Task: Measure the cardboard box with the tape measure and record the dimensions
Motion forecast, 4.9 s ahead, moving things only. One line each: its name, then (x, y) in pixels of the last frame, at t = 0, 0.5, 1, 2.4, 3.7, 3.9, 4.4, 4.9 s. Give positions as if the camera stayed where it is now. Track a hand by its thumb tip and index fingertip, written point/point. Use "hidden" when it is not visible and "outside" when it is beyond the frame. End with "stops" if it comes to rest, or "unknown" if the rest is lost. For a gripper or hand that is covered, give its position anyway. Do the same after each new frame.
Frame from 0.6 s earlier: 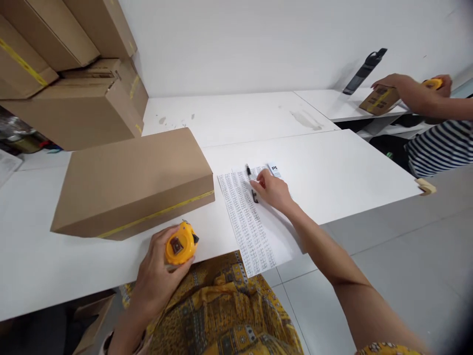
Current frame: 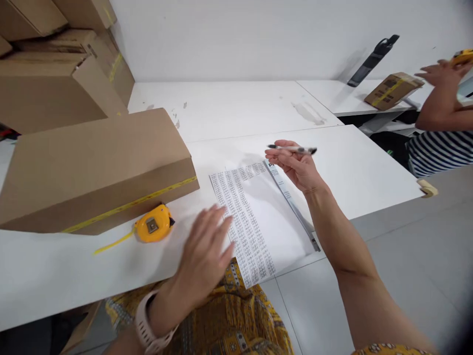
black and white pen: (293, 150) (281, 161) (295, 162) (292, 157) (292, 157) (294, 156) (292, 157) (298, 156)
left hand: (229, 238)/(233, 216) (285, 213)/(274, 183) (283, 212)/(273, 184) stops
right hand: (278, 157)/(276, 147) (264, 155)/(262, 158) (264, 160)/(272, 165) (265, 164)/(271, 168) (266, 165)/(272, 168) (266, 164)/(273, 168) (265, 165)/(273, 168) (267, 160)/(273, 163)

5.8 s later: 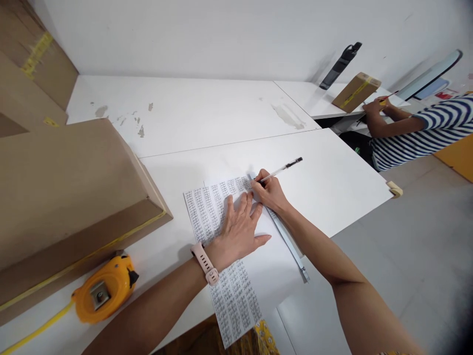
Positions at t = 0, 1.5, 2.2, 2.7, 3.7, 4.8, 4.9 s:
black and white pen: (279, 171) (280, 170) (280, 170) (292, 182) (226, 220) stops
left hand: (271, 233)/(258, 205) (271, 234)/(258, 204) (271, 234)/(258, 204) (271, 234)/(258, 204) (130, 300)/(109, 281) unknown
right hand: (252, 183)/(257, 186) (253, 183)/(258, 184) (253, 182)/(259, 184) (259, 174)/(260, 176) (260, 189)/(254, 174) (113, 165)/(131, 176) (91, 172)/(120, 177)

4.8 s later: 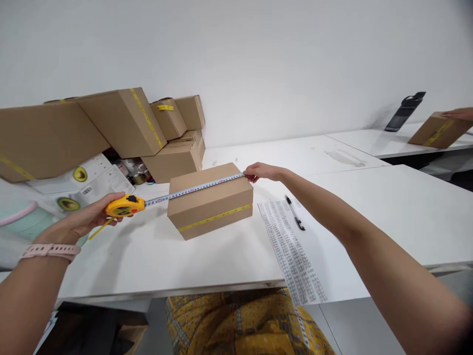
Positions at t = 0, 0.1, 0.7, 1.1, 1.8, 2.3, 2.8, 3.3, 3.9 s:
cardboard box with yellow tape stripe: (211, 200) (211, 200) (211, 200) (211, 200) (211, 200) (211, 200) (206, 201) (219, 194) (219, 187)
yellow tape measure: (125, 206) (135, 204) (144, 201) (171, 244) (224, 230) (226, 234) (161, 249) (183, 238) (244, 265)
left hand: (129, 194)/(133, 202) (139, 193)/(146, 203) (148, 189)/(153, 195) (175, 236)/(189, 222) (216, 213)/(232, 218) (218, 222)/(232, 223) (159, 240)/(159, 235) (188, 231)/(185, 220) (246, 266)/(248, 242)
right hand: (242, 174)/(247, 180) (236, 176)/(242, 180) (230, 177)/(235, 186) (232, 157)/(237, 164) (209, 170)/(212, 175) (208, 161)/(208, 170) (242, 186)/(238, 177) (241, 161)/(240, 165) (240, 157)/(237, 159)

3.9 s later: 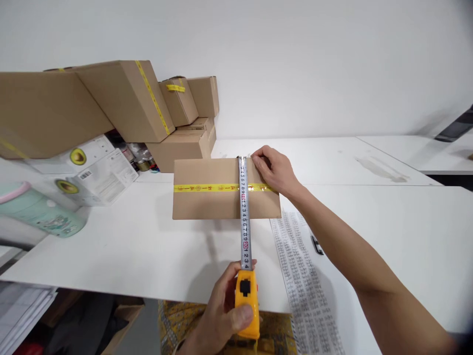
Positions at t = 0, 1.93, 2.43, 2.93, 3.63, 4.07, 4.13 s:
cardboard box with yellow tape stripe: (226, 188) (200, 198) stops
yellow tape measure: (246, 302) hidden (235, 261) (225, 250) stops
black and white pen: (315, 242) (315, 242) (315, 242) (323, 224) (358, 207) (335, 202) (332, 201)
right hand: (257, 158)/(252, 161) (338, 261)/(335, 245) (309, 217)/(312, 213) (320, 223)/(313, 228) (349, 203)/(341, 203) (315, 202)/(311, 210) (309, 204)/(309, 215)

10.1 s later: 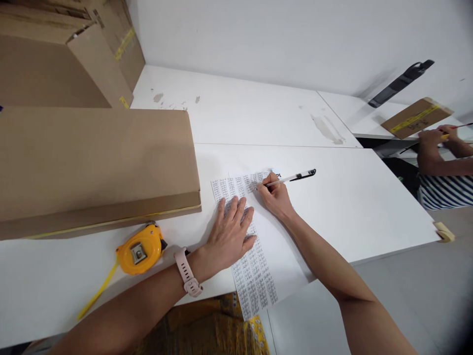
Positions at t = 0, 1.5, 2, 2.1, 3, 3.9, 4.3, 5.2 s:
yellow tape measure: (141, 250) (141, 250) (146, 258) (150, 282) outside outside outside outside
black and white pen: (288, 178) (240, 216) stops
left hand: (256, 235)/(252, 209) (247, 245)/(242, 236) (162, 267)/(149, 243) (164, 288)/(163, 259) unknown
right hand: (258, 185)/(265, 190) (264, 182)/(256, 166) (256, 195)/(252, 187) (240, 223)/(232, 216) (177, 134)/(194, 139) (163, 139)/(173, 127) (168, 140)/(183, 140) (104, 116)/(126, 121)

